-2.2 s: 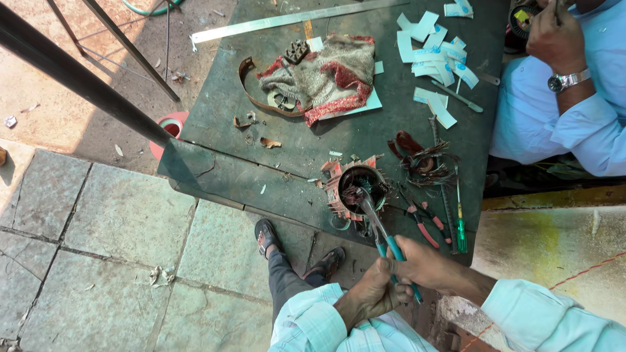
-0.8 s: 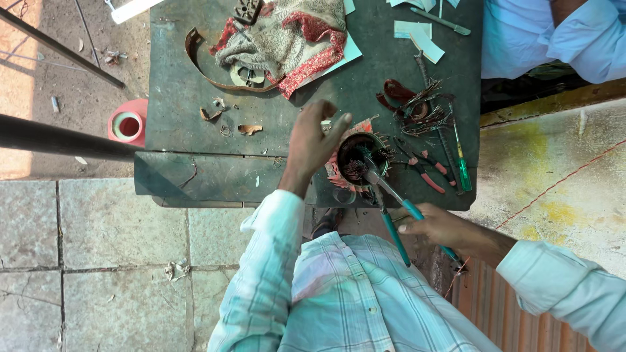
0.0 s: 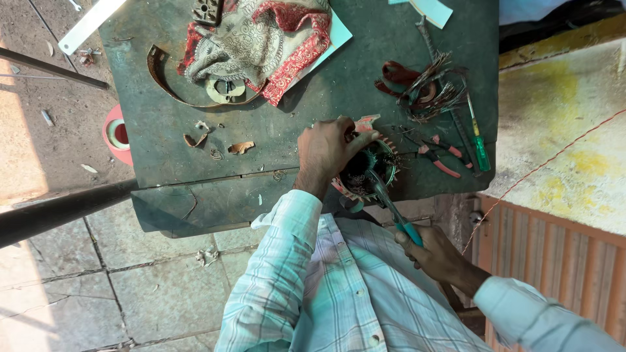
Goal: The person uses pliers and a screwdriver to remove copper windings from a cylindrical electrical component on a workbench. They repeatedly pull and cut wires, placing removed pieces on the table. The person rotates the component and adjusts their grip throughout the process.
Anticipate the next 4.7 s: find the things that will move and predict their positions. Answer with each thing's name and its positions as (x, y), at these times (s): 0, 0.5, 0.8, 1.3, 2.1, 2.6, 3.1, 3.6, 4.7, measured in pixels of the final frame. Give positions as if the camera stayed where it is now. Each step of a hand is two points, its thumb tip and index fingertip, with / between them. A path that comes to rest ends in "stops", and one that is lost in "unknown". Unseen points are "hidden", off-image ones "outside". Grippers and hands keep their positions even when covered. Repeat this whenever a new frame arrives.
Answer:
cylindrical motor stator with copper windings: (365, 168) (361, 163) (358, 152) stops
teal-handled pliers: (395, 213) (403, 214) (420, 214) (422, 217) (419, 218) (415, 216) (427, 226) (426, 229) (415, 217)
left hand: (377, 137)/(351, 134) (375, 132)/(348, 128) (376, 124)/(347, 122) stops
right hand: (398, 235)/(411, 248) (405, 232)/(414, 226) (420, 229)/(426, 220) (411, 215)/(409, 188) (404, 214)/(396, 208) (396, 208)/(399, 196) (409, 221)/(406, 194) (416, 228)/(419, 210) (420, 227)/(428, 227)

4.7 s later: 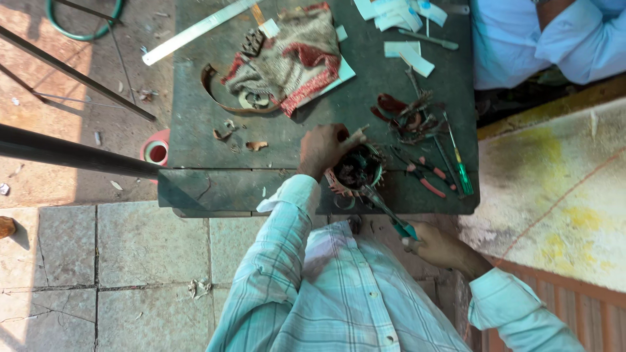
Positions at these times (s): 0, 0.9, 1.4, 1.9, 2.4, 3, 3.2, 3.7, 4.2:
teal-handled pliers: (392, 216) (407, 215) (423, 180) (423, 153) stops
left hand: (365, 141)/(344, 139) (366, 140)/(345, 139) (366, 139)/(343, 135) (334, 144)/(326, 126) (349, 140)/(349, 131) (353, 130)/(346, 131) (360, 124)/(347, 129) (354, 123)/(346, 127) (354, 132)/(348, 133)
right hand: (403, 244)/(412, 246) (412, 251)/(412, 247) (430, 202)/(431, 194) (373, 180)/(392, 136) (369, 175)/(379, 135) (369, 176)/(375, 138) (366, 174)/(379, 133) (371, 158)/(389, 133) (394, 181)/(405, 153)

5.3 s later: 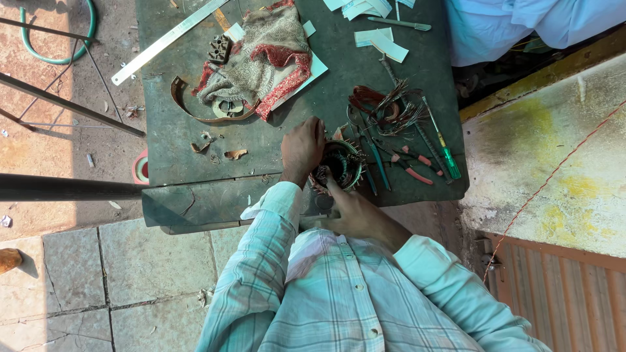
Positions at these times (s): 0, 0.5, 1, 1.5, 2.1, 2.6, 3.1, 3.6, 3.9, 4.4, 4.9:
green-handled screwdriver: (441, 140) (441, 140) (436, 141) (467, 141) (377, 176) (351, 171) (380, 186) (369, 190) (371, 177) (361, 173) (365, 203)
left hand: (324, 123)/(318, 127) (326, 124)/(320, 128) (322, 125)/(317, 131) (321, 122)/(317, 126) (323, 122)/(320, 126) (328, 125)/(319, 129) (334, 133)/(322, 132) stops
right hand: (321, 225)/(332, 170) (391, 165)/(395, 157) (445, 152)/(455, 141) (484, 156)/(492, 148) (410, 187)/(422, 180) (382, 181)/(399, 179) (407, 199)/(422, 198) (393, 214)/(391, 198) (395, 186)/(397, 180) (382, 179)/(398, 186) (375, 221)/(378, 208)

